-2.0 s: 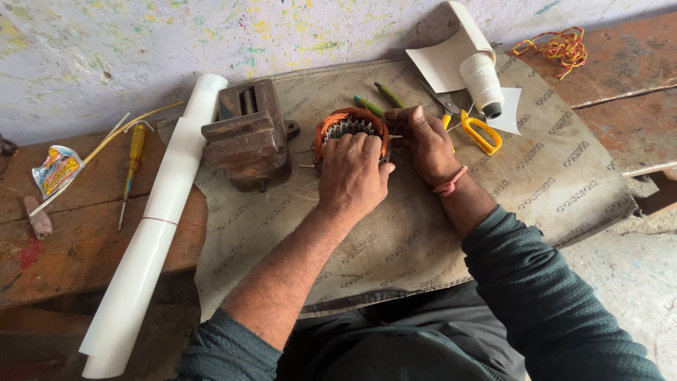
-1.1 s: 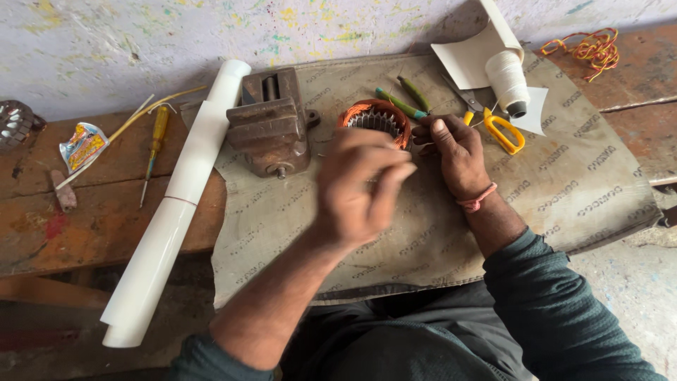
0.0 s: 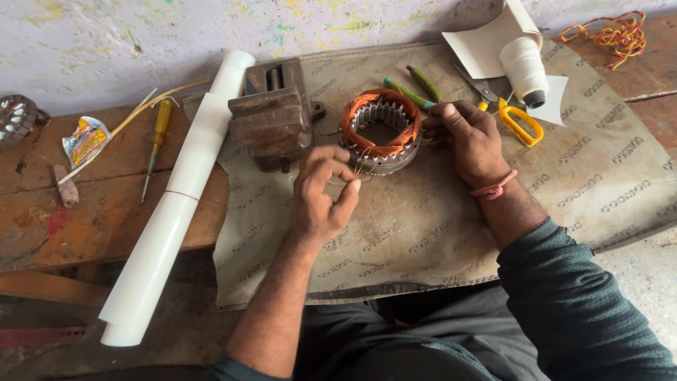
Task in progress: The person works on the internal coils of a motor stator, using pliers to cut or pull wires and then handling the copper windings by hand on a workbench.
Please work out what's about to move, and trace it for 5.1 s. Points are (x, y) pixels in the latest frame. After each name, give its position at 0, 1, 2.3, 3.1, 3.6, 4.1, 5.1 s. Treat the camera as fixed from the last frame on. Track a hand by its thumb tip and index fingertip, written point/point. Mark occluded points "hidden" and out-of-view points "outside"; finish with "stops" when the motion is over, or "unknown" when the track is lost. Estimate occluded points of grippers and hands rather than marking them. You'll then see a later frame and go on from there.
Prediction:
left hand: (352, 181)/(344, 180) (302, 202)/(302, 204) (388, 119)/(380, 134) (366, 222)/(378, 216) (303, 187)/(303, 195) (380, 178)/(368, 195) (360, 133)/(357, 125)
right hand: (448, 107)/(432, 109) (440, 116)/(431, 113) (441, 114)/(431, 117) (439, 118)/(431, 115) (436, 123)/(429, 118) stops

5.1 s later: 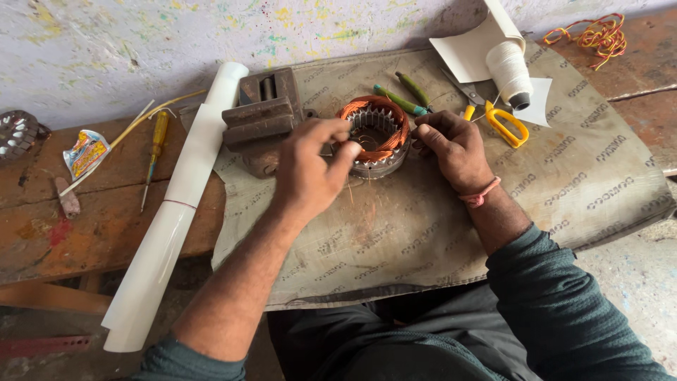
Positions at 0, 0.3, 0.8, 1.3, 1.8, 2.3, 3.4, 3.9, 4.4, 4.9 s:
left hand: (349, 141)/(346, 133) (380, 152)/(377, 150) (368, 140)/(361, 144) (370, 138)/(366, 137) (373, 139)/(370, 135) (364, 148)/(363, 157) (371, 209)/(370, 190) (362, 179)/(372, 134) (404, 169)/(401, 122) (362, 160)/(355, 146)
right hand: (423, 128)/(417, 122) (426, 125)/(419, 122) (426, 124)/(418, 123) (425, 124)/(418, 123) (426, 125)/(418, 124) (426, 125)/(418, 124) (423, 128)/(416, 127) (427, 127)/(419, 125) (432, 120)/(423, 119) (444, 134)/(445, 130)

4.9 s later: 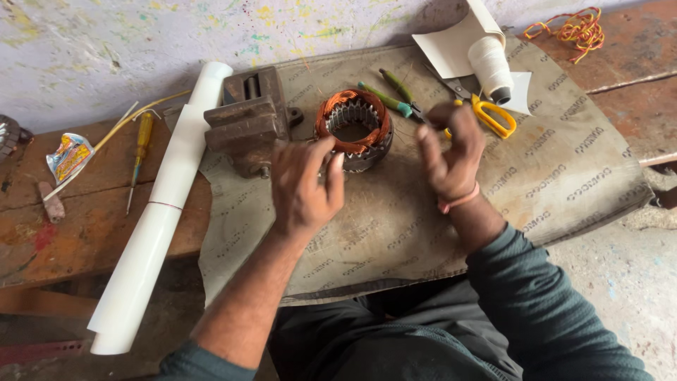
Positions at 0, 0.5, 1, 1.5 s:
left hand: (342, 155)/(335, 142) (329, 181)/(321, 181) stops
right hand: (424, 127)/(425, 123) (382, 179)/(386, 174) (399, 196)/(394, 186) (384, 178)/(379, 171)

